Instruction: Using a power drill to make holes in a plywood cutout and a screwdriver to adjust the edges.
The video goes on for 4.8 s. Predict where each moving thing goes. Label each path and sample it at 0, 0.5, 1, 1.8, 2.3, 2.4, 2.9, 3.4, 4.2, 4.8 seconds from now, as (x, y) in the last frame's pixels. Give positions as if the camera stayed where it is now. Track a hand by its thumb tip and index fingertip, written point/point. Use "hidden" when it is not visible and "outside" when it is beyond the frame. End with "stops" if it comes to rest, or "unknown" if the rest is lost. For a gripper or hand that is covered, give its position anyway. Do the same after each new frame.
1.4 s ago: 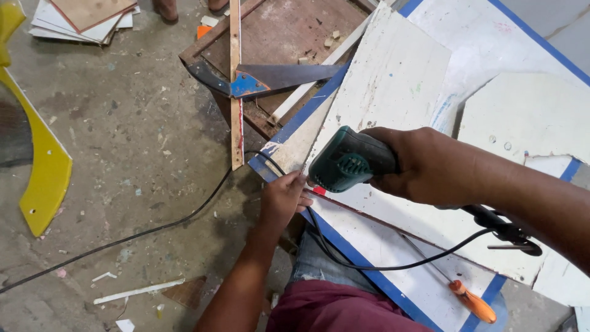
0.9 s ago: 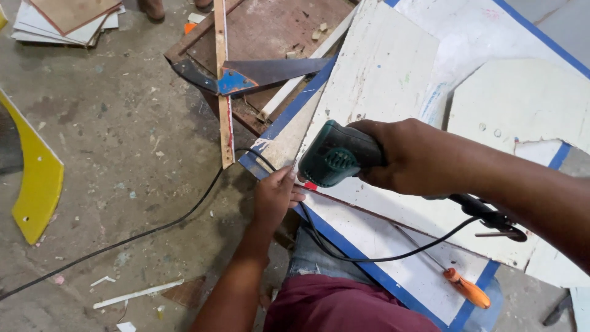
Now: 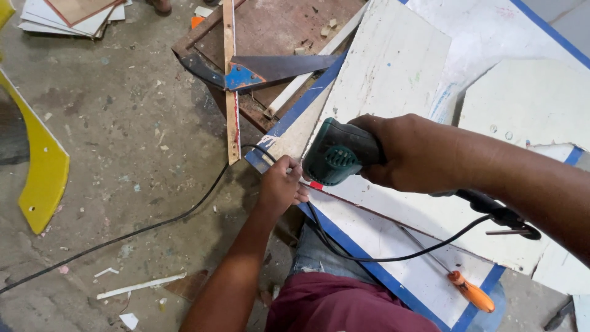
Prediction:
teal corded power drill: (343, 152) (339, 159) (337, 153) (347, 155) (353, 163) (361, 165) (545, 171) (514, 230) (503, 229) (497, 215)
left hand: (301, 166)/(301, 172) (298, 167)/(300, 172) (373, 210)/(394, 201) (381, 207)/(386, 207) (397, 213)/(383, 205) (394, 215)/(386, 202) (391, 219)/(405, 197) (376, 214)/(395, 189) (384, 215)/(402, 182) (360, 153)/(344, 111)
right hand: (365, 173)/(347, 144) (364, 180)/(343, 144) (364, 175)/(345, 144) (371, 177)/(356, 146) (378, 187)/(360, 149) (384, 190)/(366, 149) (550, 214)/(549, 189) (524, 261)/(502, 241) (517, 259)/(497, 231) (512, 243)/(489, 217)

